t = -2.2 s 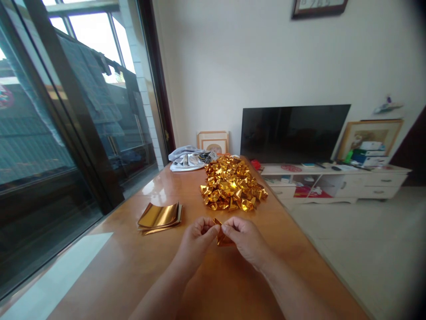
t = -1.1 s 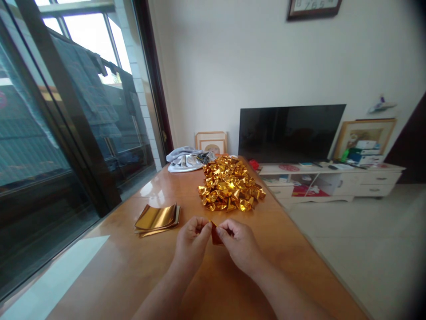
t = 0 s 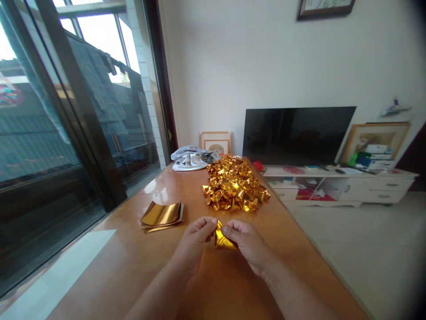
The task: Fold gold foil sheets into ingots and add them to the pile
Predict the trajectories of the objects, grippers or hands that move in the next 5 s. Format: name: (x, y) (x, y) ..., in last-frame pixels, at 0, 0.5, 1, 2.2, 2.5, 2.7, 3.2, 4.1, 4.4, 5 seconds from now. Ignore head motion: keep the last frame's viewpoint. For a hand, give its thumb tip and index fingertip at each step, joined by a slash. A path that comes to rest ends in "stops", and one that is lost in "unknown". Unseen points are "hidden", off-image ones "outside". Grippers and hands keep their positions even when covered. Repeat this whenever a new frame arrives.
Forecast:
folded gold foil ingot: (222, 236) (220, 235) (217, 233) (220, 223) stops
left hand: (215, 221)/(215, 233) (215, 221)/(214, 231) (211, 219)/(209, 226) (211, 221)/(209, 223) (213, 223)/(210, 223) (213, 225)/(209, 222) (211, 229)/(210, 226) (216, 229)/(214, 217) (217, 229)/(217, 219) (216, 230)/(219, 220)
right hand: (222, 228)/(224, 236) (222, 229)/(224, 237) (224, 229)/(227, 239) (231, 223)/(230, 225) (231, 224)/(228, 224) (231, 226)/(228, 224) (228, 227)/(225, 224) (228, 227)/(228, 224) (229, 226)/(227, 220) (229, 228)/(223, 219)

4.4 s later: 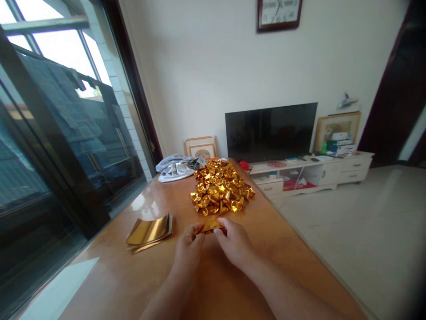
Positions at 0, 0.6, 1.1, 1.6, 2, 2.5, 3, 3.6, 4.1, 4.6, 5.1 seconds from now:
folded gold foil ingot: (210, 227) (208, 228) (210, 228) (210, 229) (209, 229) (209, 231) (208, 233) (207, 228) (210, 230) (213, 231) (215, 233)
left hand: (206, 235)/(206, 225) (206, 236)/(208, 226) (205, 237)/(207, 225) (204, 238)/(208, 227) (201, 239)/(207, 227) (201, 240)/(210, 232) (203, 235)/(202, 222) (213, 236)/(212, 246) (211, 236)/(208, 245) (212, 241)/(209, 249) (210, 240)/(209, 245)
right hand: (218, 230)/(216, 225) (217, 232)/(212, 224) (217, 232)/(212, 224) (218, 233)/(212, 227) (218, 235)/(212, 233) (218, 236)/(213, 234) (220, 234)/(220, 238) (218, 232)/(217, 236) (218, 229)/(220, 235) (219, 225)/(219, 230) (221, 227)/(222, 232)

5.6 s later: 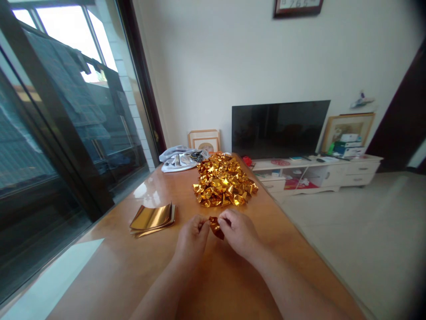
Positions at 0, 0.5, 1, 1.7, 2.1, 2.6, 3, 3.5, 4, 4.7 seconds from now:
folded gold foil ingot: (216, 226) (215, 224) (211, 213) (212, 214) (212, 216) (211, 217) (210, 217) (208, 218) (208, 220) (211, 219)
left hand: (209, 222)/(210, 228) (208, 221)/(207, 227) (204, 217)/(204, 215) (203, 222)/(208, 212) (203, 223)/(211, 214) (204, 225)/(211, 216) (203, 225)/(210, 216) (202, 225)/(208, 220) (201, 228)/(207, 228) (205, 225)/(203, 218)
right hand: (222, 220)/(222, 225) (222, 217)/(222, 222) (219, 221)/(213, 217) (224, 223)/(216, 216) (224, 224)/(216, 218) (223, 226)/(215, 220) (222, 225)/(215, 225) (221, 225)/(217, 223) (222, 227)/(222, 231) (224, 224)/(226, 230)

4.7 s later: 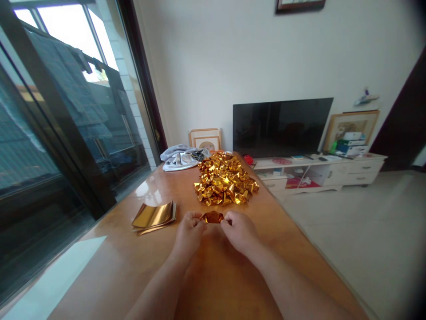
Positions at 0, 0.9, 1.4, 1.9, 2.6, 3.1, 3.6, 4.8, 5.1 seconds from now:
folded gold foil ingot: (212, 218) (215, 217) (218, 210) (214, 216) (209, 219) (208, 220) (210, 217) (212, 210) (212, 211)
left hand: (206, 223)/(203, 216) (208, 219)/(208, 213) (208, 218)/(206, 206) (211, 228)/(208, 202) (213, 227)/(211, 219) unknown
right hand: (225, 222)/(227, 228) (227, 220)/(229, 226) (228, 218)/(228, 222) (224, 223)/(224, 227) (220, 225)/(219, 234) (219, 226)/(218, 235) (222, 222)/(220, 231) (225, 220)/(218, 205) (225, 221)/(216, 205)

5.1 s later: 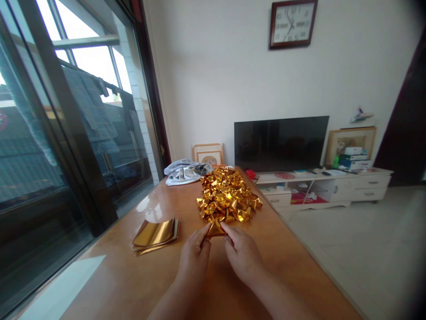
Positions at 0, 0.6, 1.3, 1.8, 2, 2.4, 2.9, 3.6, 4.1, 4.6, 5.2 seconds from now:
folded gold foil ingot: (216, 229) (215, 230) (214, 226) (213, 225) (213, 225) (215, 231) (215, 233) (217, 234) (217, 237) (219, 238) (221, 231)
left hand: (209, 241)/(213, 225) (210, 241)/(215, 226) (207, 236)/(208, 221) (208, 235)/(209, 222) (209, 236)/(209, 222) (211, 239)/(212, 237) (211, 238)/(209, 236) (210, 240)/(209, 233) (208, 242)/(207, 250) (212, 239)/(209, 252) (211, 235)/(214, 227)
right hand: (229, 240)/(220, 223) (229, 241)/(219, 223) (229, 238)/(221, 224) (230, 237)/(221, 231) (229, 236)/(221, 231) (229, 238)/(226, 239) (229, 235)/(228, 240) (230, 236)/(229, 243) (230, 236)/(230, 243) (231, 235)/(231, 243) (232, 232)/(234, 239)

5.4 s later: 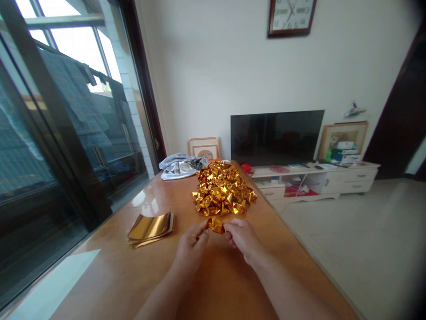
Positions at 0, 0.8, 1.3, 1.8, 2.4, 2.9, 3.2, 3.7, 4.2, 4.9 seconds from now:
folded gold foil ingot: (216, 226) (211, 230) (209, 223) (209, 221) (209, 222) (208, 222) (208, 222) (208, 223) (206, 226) (199, 225)
left hand: (210, 231)/(214, 223) (204, 231)/(209, 231) (201, 230)/(202, 226) (202, 230)/(202, 223) (202, 231)/(206, 222) (202, 230)/(204, 222) (203, 231)/(205, 224) (202, 230)/(202, 227) (200, 231)/(201, 230) (192, 230)/(191, 232)
right hand: (226, 225)/(227, 231) (224, 226)/(224, 234) (222, 228)/(221, 232) (223, 229)/(219, 230) (222, 230)/(213, 219) (222, 230)/(216, 224) (221, 230)/(214, 228) (223, 229)/(221, 232) stops

